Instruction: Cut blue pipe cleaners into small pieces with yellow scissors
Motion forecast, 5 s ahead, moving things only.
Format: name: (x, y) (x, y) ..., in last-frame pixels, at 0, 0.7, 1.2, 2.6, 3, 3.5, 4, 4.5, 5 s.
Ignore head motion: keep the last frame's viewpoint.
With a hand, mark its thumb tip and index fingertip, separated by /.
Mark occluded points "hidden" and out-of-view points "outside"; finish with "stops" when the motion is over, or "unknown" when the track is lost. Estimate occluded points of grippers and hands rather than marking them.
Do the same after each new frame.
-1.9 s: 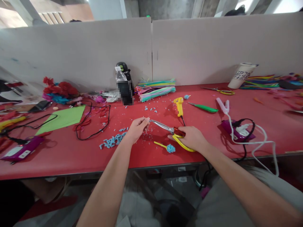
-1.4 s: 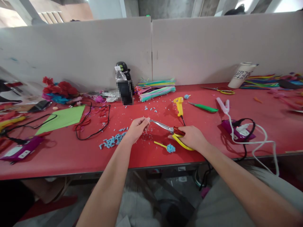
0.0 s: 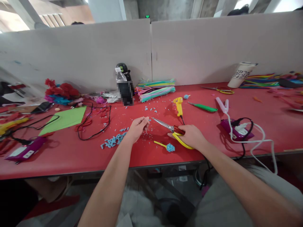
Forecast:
left hand: (148, 118)/(148, 126) (147, 118)/(147, 126) (148, 118)/(147, 126) (148, 119)/(144, 128) (140, 120)/(135, 128) (124, 120)/(124, 121) (151, 109)/(149, 109) stops

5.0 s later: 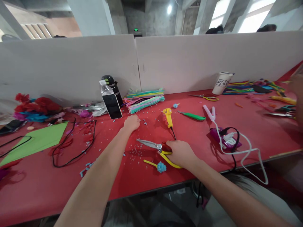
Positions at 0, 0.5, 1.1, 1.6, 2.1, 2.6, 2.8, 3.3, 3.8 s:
small blue pipe cleaner piece: hidden (133, 123) (135, 134) (138, 137) stops
left hand: (140, 121)/(138, 122) (132, 124)/(131, 124) (134, 135)/(134, 137) (136, 138)/(135, 143) (138, 139)/(136, 143) stops

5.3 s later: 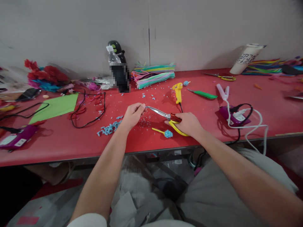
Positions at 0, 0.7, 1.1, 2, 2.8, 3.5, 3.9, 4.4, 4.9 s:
yellow-handled scissors: (170, 117) (170, 117) (170, 117) (169, 115) (167, 114) (168, 115) (168, 114) (172, 110) (170, 116)
small blue pipe cleaner piece: (146, 107) (146, 106) (145, 107) (145, 101) (146, 100) (145, 98) (146, 99) (148, 98) (145, 104)
left hand: (145, 105)/(145, 112) (145, 104)/(145, 112) (145, 105)/(145, 112) (142, 99)/(144, 108) (146, 101)/(147, 107) (144, 98)/(147, 104) (148, 100)/(148, 105) (147, 98)/(147, 103) (144, 104)/(143, 109)
right hand: (168, 122)/(177, 124) (168, 123)/(176, 123) (168, 122)/(175, 123) (166, 120)/(175, 123) (164, 118)/(173, 121) (166, 118)/(173, 119) (167, 119)/(173, 119) (169, 115)/(177, 117) (169, 120)/(176, 121)

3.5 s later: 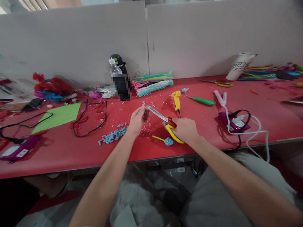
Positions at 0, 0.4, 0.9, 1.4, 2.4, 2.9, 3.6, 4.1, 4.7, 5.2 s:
small blue pipe cleaner piece: (146, 107) (147, 107) (148, 106) (146, 112) stops
left hand: (144, 107)/(148, 112) (148, 108)/(148, 113) (147, 106)/(147, 111) (145, 112)/(144, 117) (146, 114)/(145, 119) stops

